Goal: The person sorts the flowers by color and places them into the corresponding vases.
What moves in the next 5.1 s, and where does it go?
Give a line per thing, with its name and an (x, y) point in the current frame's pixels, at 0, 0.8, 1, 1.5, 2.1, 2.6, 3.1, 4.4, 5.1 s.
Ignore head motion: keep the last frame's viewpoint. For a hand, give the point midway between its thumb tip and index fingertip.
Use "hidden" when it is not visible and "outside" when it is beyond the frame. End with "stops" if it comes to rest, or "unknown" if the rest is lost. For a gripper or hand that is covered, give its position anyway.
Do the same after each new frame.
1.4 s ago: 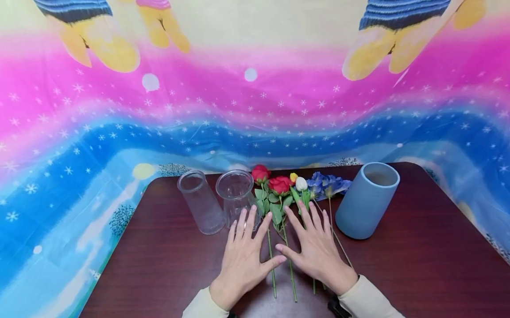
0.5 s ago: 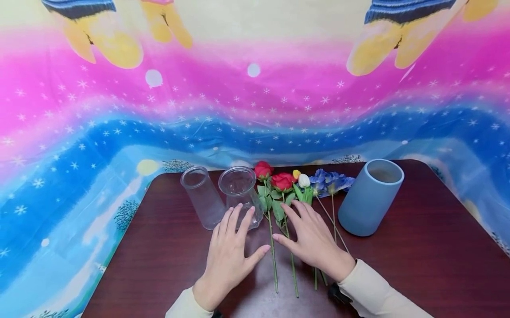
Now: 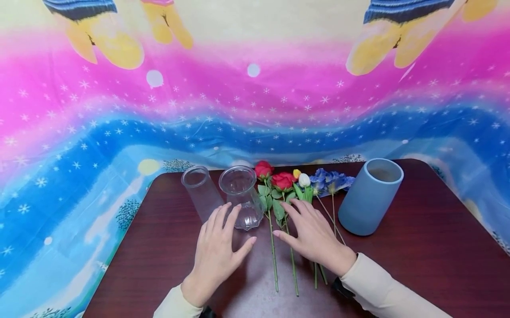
left hand: (250, 223) (224, 217) (218, 214) (205, 206) (185, 187) (183, 176) stops
right hand: (280, 218) (275, 216) (275, 215) (274, 213) (272, 215) (270, 216) (271, 216) (272, 228) (273, 228)

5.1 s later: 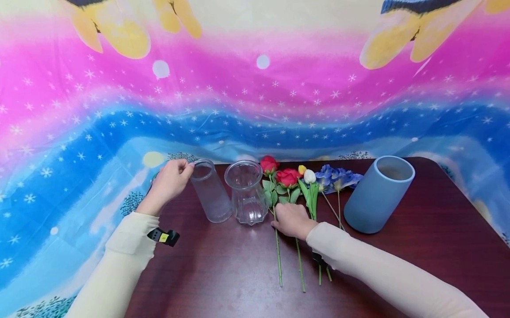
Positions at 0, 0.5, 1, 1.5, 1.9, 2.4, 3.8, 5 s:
red rose with dark leaves: (273, 193) (272, 193) (273, 193) (273, 192) (273, 190) (274, 188) (284, 181) (305, 171)
right hand: (278, 224) (282, 222) (287, 219) (287, 219) (287, 221) (286, 222) (281, 218) (284, 201)

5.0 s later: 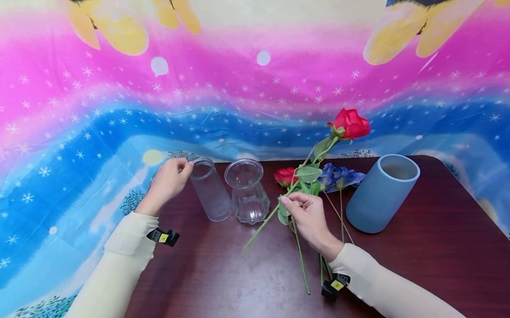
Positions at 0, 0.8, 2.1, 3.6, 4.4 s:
red rose with dark leaves: (306, 170) (320, 162) (309, 144) (260, 120) (221, 128)
right hand: (285, 201) (285, 191) (264, 162) (230, 145) (210, 161)

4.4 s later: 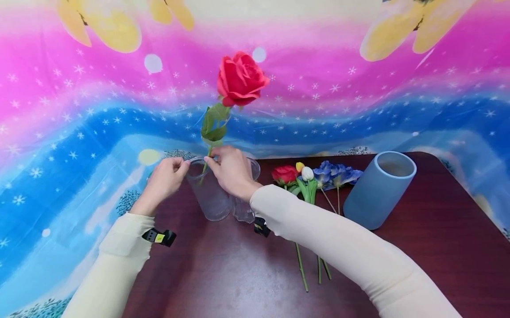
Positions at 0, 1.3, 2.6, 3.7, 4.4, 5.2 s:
red rose with dark leaves: (217, 126) (190, 150) (203, 155) (206, 151) stops
right hand: (206, 160) (200, 174) (211, 171) (224, 171) (243, 171) (270, 174)

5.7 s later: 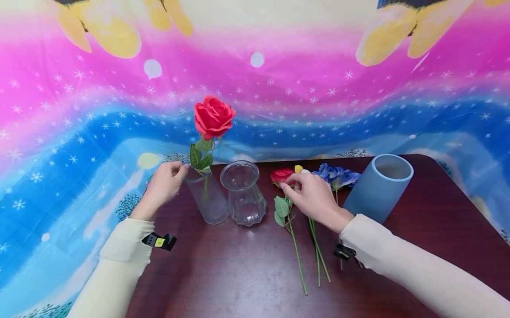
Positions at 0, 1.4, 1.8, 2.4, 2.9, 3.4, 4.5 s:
red rose with pale leaves: (287, 212) (287, 212) (287, 212) (286, 211) (286, 209) (286, 207) (286, 202)
right hand: (285, 186) (296, 238) (295, 237) (296, 235) (301, 232) (301, 229) (299, 225)

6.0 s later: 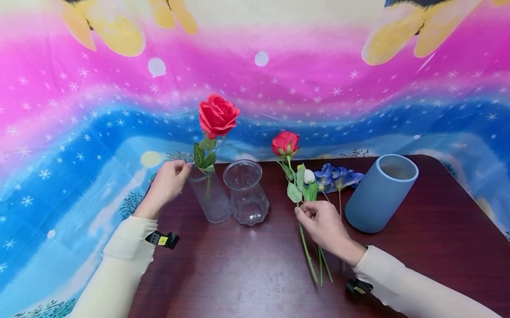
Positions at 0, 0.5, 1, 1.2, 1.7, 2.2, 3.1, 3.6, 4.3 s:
red rose with pale leaves: (297, 186) (301, 177) (311, 168) (313, 163) (329, 159) (345, 154) (366, 149) (354, 144) (322, 140)
right hand: (303, 217) (303, 207) (306, 198) (306, 195) (306, 192) (312, 187) (310, 164) (309, 152) (269, 157)

